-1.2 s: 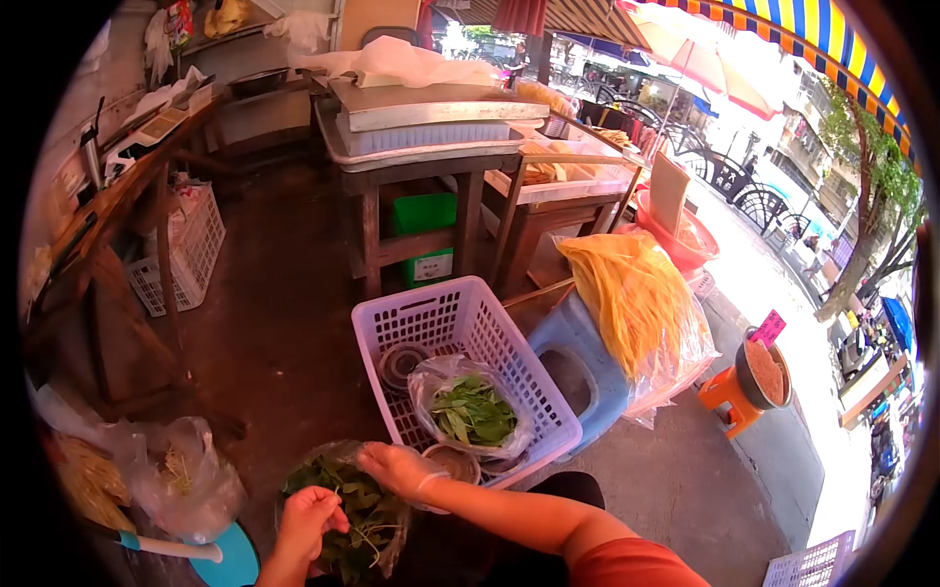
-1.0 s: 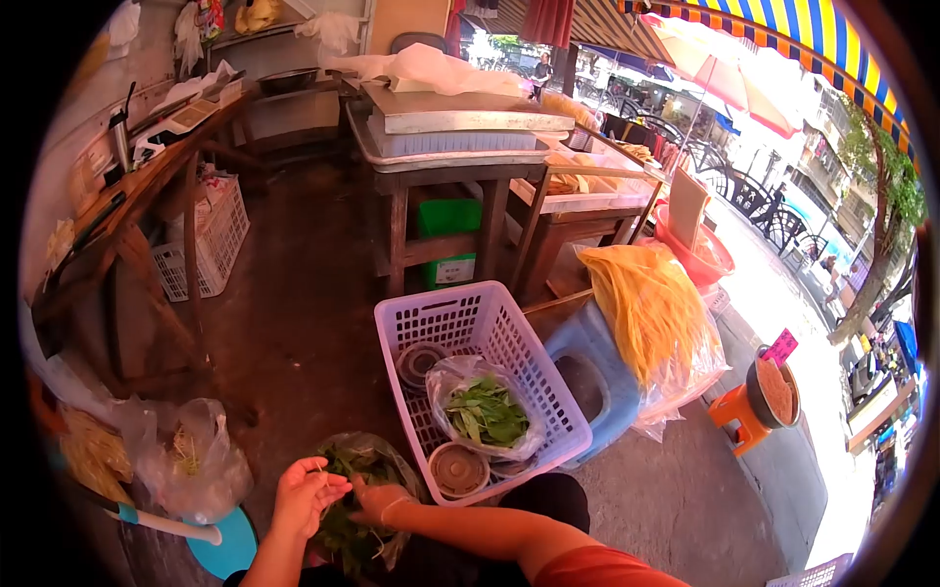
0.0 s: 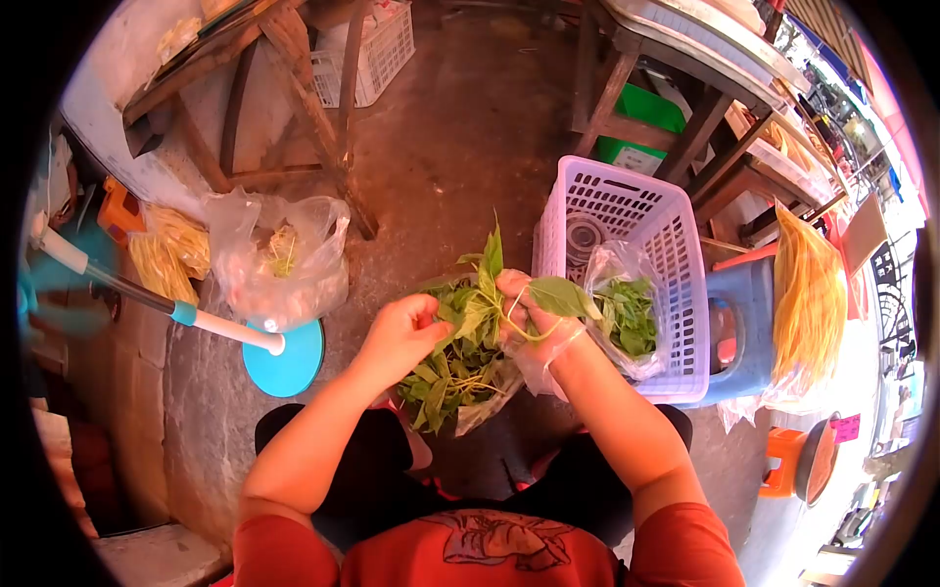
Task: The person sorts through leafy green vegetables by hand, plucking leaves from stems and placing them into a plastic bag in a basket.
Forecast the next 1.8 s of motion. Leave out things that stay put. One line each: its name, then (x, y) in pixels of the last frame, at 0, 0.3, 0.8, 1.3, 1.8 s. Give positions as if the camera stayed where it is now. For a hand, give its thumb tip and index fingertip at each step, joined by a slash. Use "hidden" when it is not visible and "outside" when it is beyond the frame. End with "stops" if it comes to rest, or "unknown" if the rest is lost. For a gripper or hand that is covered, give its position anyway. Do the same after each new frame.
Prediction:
leafy green vegetable sprig: (499, 298) (475, 303) (463, 321) (481, 308) (513, 323)
left hand: (444, 327)/(437, 328) (438, 311)/(435, 322) (465, 356)/(464, 367) (459, 336)/(455, 360) (484, 336)/(474, 369)
right hand: (505, 280)/(508, 287) (491, 287)/(491, 294) (506, 304)/(506, 292) (526, 306)/(520, 308) (519, 352)/(518, 337)

